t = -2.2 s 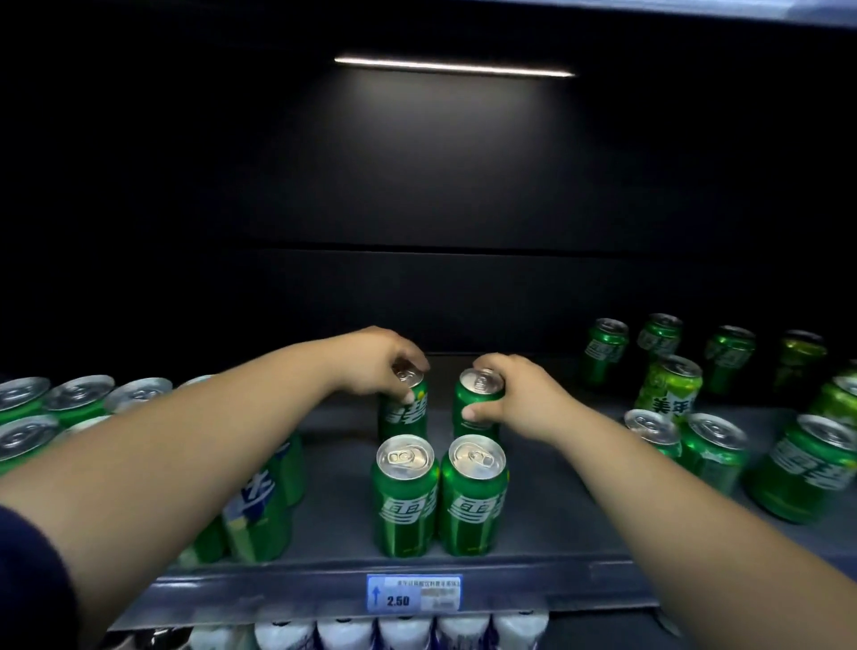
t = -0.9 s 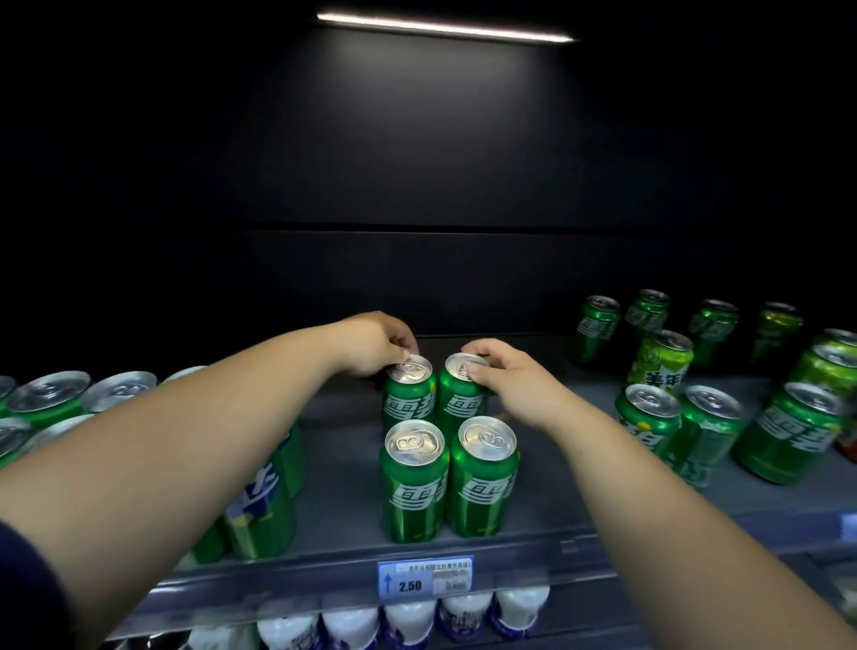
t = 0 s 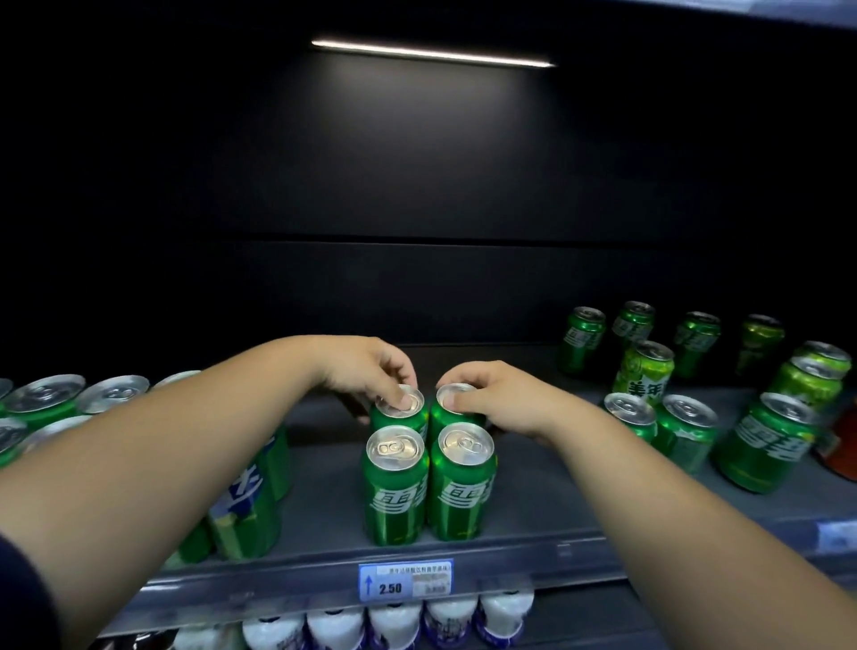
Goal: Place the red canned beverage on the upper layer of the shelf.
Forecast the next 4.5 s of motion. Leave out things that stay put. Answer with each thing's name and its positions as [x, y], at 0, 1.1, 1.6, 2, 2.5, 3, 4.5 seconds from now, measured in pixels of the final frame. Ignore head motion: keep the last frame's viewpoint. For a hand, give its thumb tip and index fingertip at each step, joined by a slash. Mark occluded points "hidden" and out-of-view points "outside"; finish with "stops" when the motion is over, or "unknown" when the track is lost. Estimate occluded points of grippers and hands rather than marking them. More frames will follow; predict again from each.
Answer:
green Sprite can: [399, 414] hidden [441, 410] [441, 410] [441, 410] hidden hidden
green Sprite can: [457, 410] [493, 425] stops
green Sprite can: [629, 418] [629, 418] [632, 452] [630, 450] [617, 450] [521, 438] [510, 419]
green Sprite can: [684, 432] [684, 432] [694, 448] [696, 446] [679, 445] [594, 454] [507, 480]
left hand: [410, 410]/[410, 398] [598, 428]/[606, 384] [635, 458]/[642, 401] [632, 453]/[635, 388] [616, 448]/[621, 398] [516, 437]/[539, 395] [629, 402]/[639, 373]
right hand: [441, 398]/[437, 398] [670, 432]/[651, 368] [690, 453]/[677, 390] [712, 452]/[671, 366] [704, 446]/[654, 381] [609, 459]/[578, 392] [685, 431]/[674, 371]

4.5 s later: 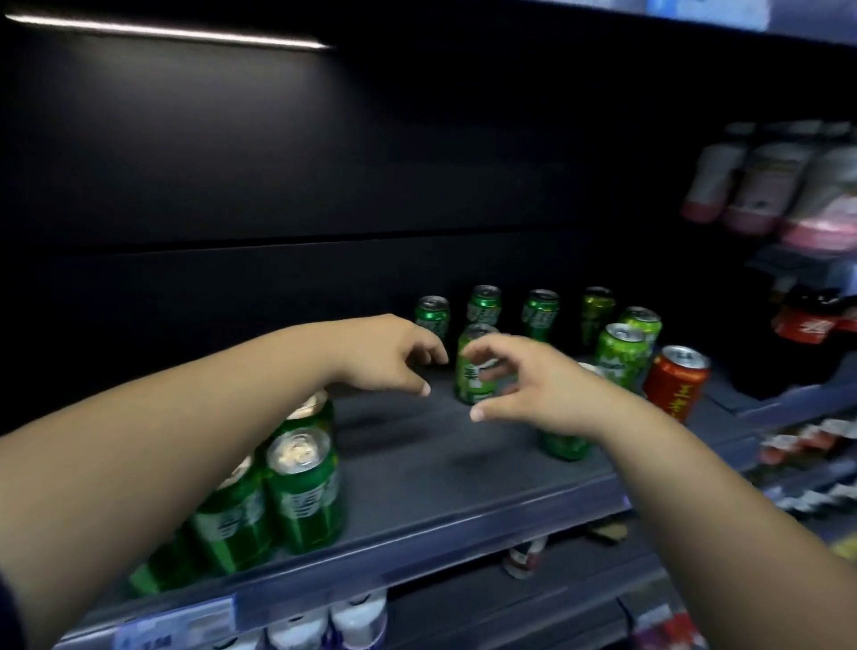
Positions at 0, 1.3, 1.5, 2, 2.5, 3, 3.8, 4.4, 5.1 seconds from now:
green Sprite can: [570, 422] [542, 395] [522, 392] [483, 387] [379, 411] [368, 433] [395, 413] stops
green Sprite can: [538, 316] [546, 318] [540, 320] [548, 360] [448, 403] [423, 423] [428, 404] stops
green Sprite can: [431, 322] [431, 322] [431, 322] [431, 322] [431, 322] [431, 322] [434, 324] [424, 328] [394, 334]
left hand: [428, 392]/[447, 359] [544, 395]/[532, 361] [532, 393]/[516, 357] [486, 386]/[475, 350] [380, 412]/[386, 363] [373, 433]/[388, 384] [451, 325]/[444, 301] [434, 323]/[445, 310] [435, 316]/[426, 269]
right hand: [469, 415]/[463, 355] [557, 318]/[537, 277] [542, 321]/[525, 289] [558, 357]/[514, 323] [452, 409]/[413, 351] [427, 429]/[396, 368] [506, 308]/[492, 278] [492, 317]/[463, 291] [511, 312]/[451, 258]

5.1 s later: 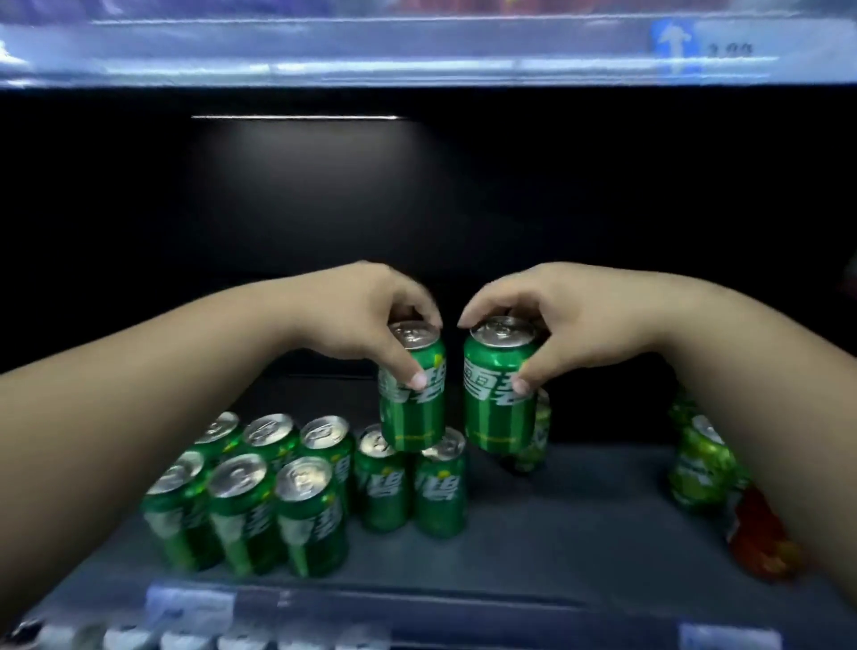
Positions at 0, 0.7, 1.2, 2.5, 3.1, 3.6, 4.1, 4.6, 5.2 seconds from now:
green Sprite can: [412, 386] [382, 521] [383, 520] [373, 534] [374, 517] stops
green Sprite can: [501, 385] [442, 524] [441, 526] [439, 527] [459, 538] stops
red drink can: [763, 533] [763, 533] [763, 533] [763, 533] [763, 533] [794, 527] [784, 520] outside outside
left hand: [431, 379]/[442, 328] [368, 546]/[407, 469] [374, 538]/[410, 464] [410, 535]/[424, 429] [757, 579]/[733, 500] [801, 565]/[786, 495] [738, 557]/[734, 506] [789, 244]/[748, 188] [417, 41]/[420, 11]
right hand: [515, 389]/[462, 322] [435, 553]/[406, 468] [432, 545]/[416, 443] [411, 570]/[476, 452] [805, 570]/[843, 529] [804, 566]/[826, 506] [796, 556]/[796, 483] outside outside

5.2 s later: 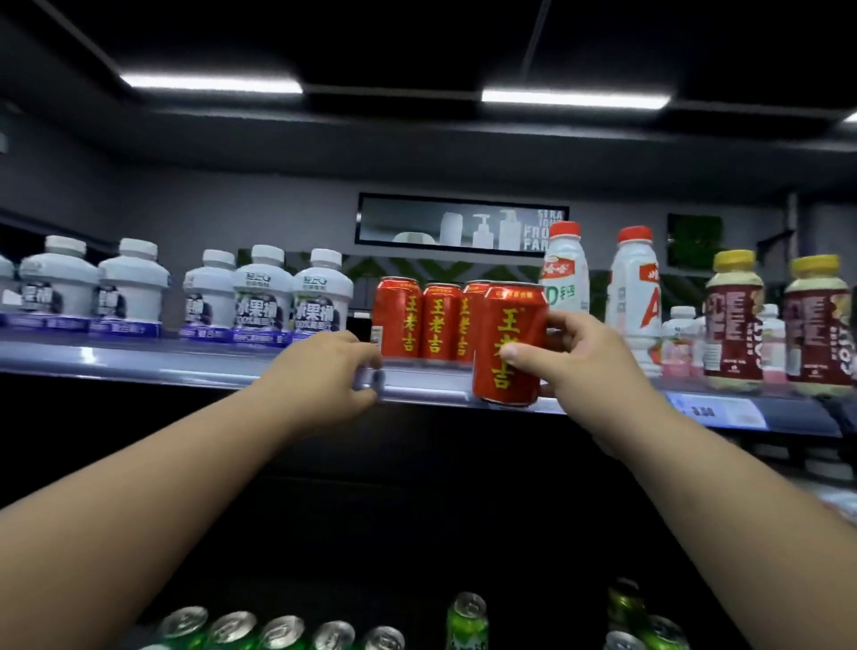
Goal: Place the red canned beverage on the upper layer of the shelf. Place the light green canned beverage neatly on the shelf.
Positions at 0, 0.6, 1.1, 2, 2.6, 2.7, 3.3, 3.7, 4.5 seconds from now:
red drink can: [510, 344] [426, 310] [424, 312] [434, 328] hidden hidden hidden hidden hidden
light green Mirinda can: [467, 625] [467, 625] [467, 625] [467, 625] [467, 625] [474, 649] outside outside outside
light green Mirinda can: [624, 642] [624, 642] [624, 642] [624, 642] [624, 642] outside outside outside outside
left hand: [379, 388]/[383, 371] [378, 390]/[378, 372] [374, 388]/[378, 373] [409, 595]/[415, 559] outside/[486, 590] [478, 644]/[484, 587] outside/[495, 618] outside outside/[469, 642]
right hand: [494, 348]/[519, 314] [404, 307]/[441, 295] [398, 308]/[450, 303] [468, 571]/[480, 521] outside outside/[635, 640] outside/[623, 649] outside outside

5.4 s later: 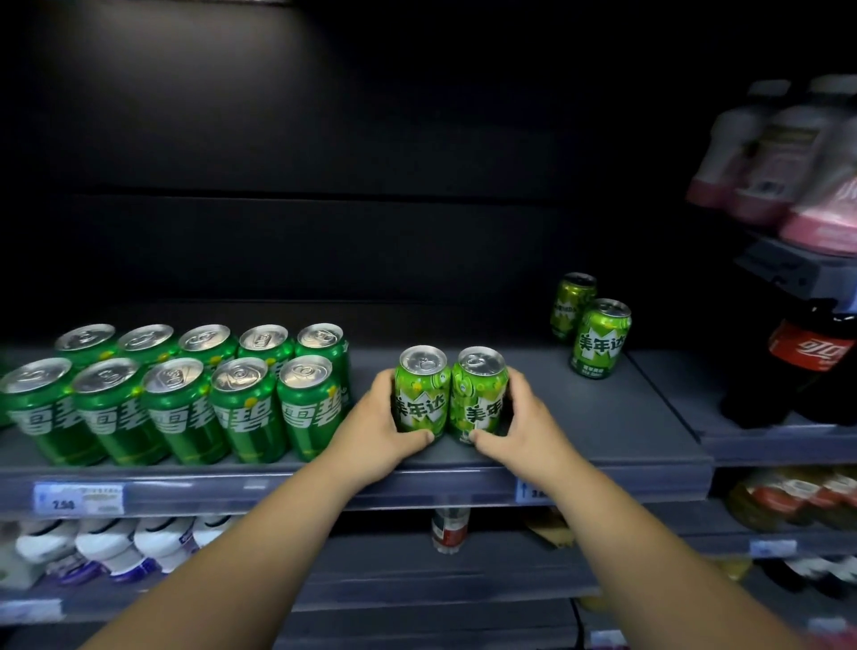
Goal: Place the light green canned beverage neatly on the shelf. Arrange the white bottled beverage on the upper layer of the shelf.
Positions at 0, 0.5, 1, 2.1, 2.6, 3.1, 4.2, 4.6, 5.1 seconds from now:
light green Mirinda can: [422, 394] [428, 394] [432, 409] stops
light green Mirinda can: [478, 394] [485, 397] [493, 409] stops
light green Mirinda can: [600, 338] [600, 338] [600, 338] [593, 345] [586, 346] [480, 352] [473, 355] [476, 358] hidden
light green Mirinda can: [573, 306] [573, 306] [573, 306] [573, 302] [544, 321] [429, 354] [424, 359] [414, 364] [414, 364]
left hand: [436, 438]/[414, 377] [440, 439]/[413, 387] [443, 460]/[422, 404] [592, 303]/[590, 278] [558, 312]/[565, 285] [419, 351]/[456, 327] [441, 325]/[441, 326] [392, 362]/[390, 338] outside
right hand: [466, 437]/[488, 370] [465, 436]/[494, 387] [480, 455]/[495, 405] [601, 337]/[618, 292] [596, 345]/[601, 295] [486, 359]/[473, 314] [481, 337]/[483, 316] [450, 364]/[454, 307] [57, 393]/[102, 248]

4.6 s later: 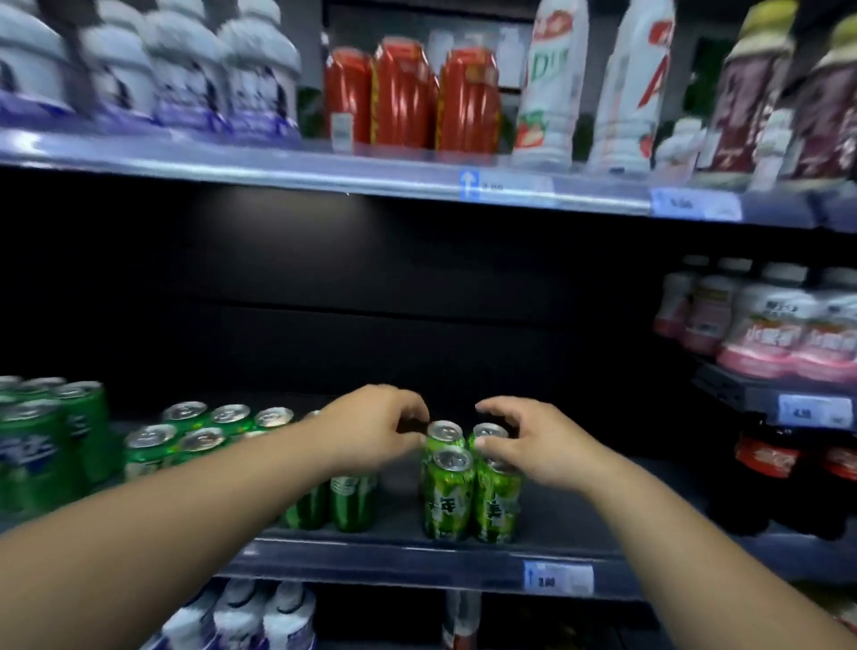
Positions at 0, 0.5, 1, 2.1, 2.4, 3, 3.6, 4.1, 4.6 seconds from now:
white bottle with purple label: hidden hidden [10, 70] [10, 70] [10, 70] [10, 70] [7, 75] outside outside
left hand: [430, 436]/[426, 421] [160, 388]/[165, 358] outside outside outside outside outside outside outside
right hand: [470, 441]/[473, 402] [304, 413]/[313, 350] outside outside outside outside outside/[24, 12] outside outside

